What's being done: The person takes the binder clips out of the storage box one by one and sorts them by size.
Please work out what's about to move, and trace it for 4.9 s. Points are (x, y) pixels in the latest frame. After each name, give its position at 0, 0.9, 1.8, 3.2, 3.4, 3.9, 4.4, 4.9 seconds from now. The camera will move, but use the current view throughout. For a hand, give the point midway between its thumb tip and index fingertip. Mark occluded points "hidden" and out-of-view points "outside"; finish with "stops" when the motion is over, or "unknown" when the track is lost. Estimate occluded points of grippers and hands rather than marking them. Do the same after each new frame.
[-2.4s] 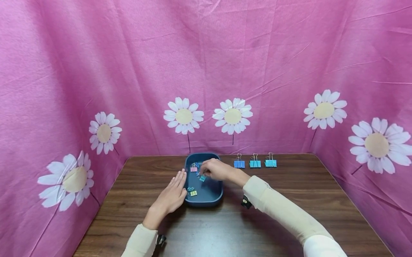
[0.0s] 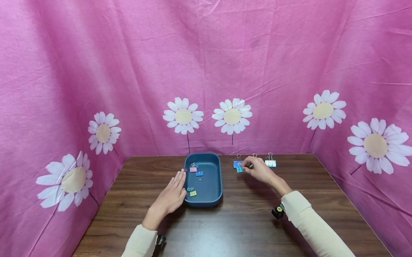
right hand: (247, 169) (247, 173) (247, 173) (205, 164) (202, 163) (197, 172) (206, 180) (205, 177)

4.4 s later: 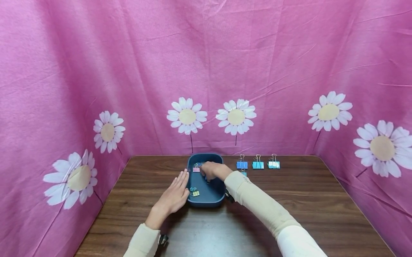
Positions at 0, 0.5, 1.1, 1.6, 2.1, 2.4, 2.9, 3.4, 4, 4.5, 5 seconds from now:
medium blue binder clip: (203, 174) (204, 174) (207, 174) (207, 170) (210, 170) (213, 169) (221, 167) (233, 167) (246, 169) (254, 171) (259, 175)
right hand: (210, 180) (208, 177) (207, 173) (211, 168) (215, 167) (217, 166) (227, 166) (239, 167) (254, 169) (262, 171) (268, 174)

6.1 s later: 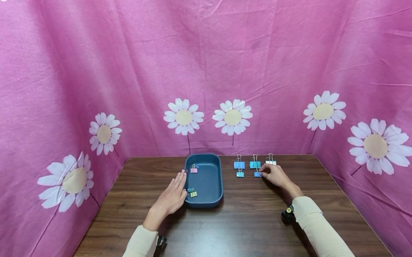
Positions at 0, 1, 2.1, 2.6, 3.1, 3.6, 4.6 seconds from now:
pink binder clip: (194, 171) (194, 171) (194, 171) (194, 171) (193, 180) (192, 180) (194, 175)
right hand: (266, 174) (248, 164) (203, 162) (197, 168) (198, 179) (195, 180) (198, 175)

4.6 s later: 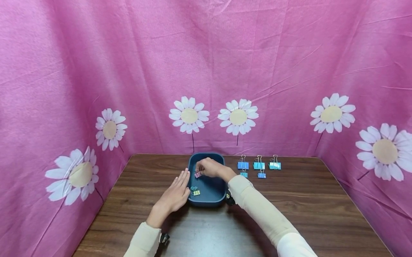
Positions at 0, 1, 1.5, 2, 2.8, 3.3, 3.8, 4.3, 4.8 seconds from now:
pink binder clip: (198, 174) (212, 169) (222, 166) (238, 165) (266, 170) (277, 175) stops
right hand: (202, 174) (217, 168) (228, 165) (244, 165) (274, 170) (285, 175) stops

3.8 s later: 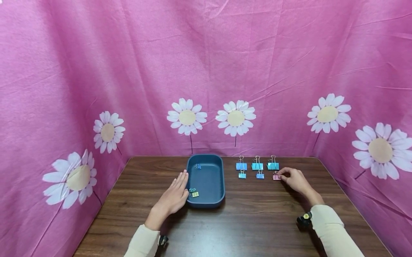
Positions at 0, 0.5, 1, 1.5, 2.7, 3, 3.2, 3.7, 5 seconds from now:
right hand: (285, 177) (285, 177) (285, 176) (279, 169) (214, 160) (207, 160) (204, 160) (200, 162) (203, 175)

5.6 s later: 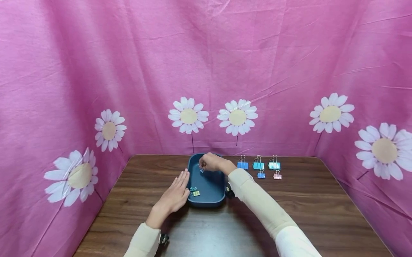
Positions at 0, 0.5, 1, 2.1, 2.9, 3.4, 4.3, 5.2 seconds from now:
small blue binder clip: (202, 171) (205, 169) (211, 168) (233, 170) (245, 179) (245, 185) stops
right hand: (205, 170) (208, 168) (215, 167) (239, 169) (251, 181) (252, 186) (252, 188) (249, 181)

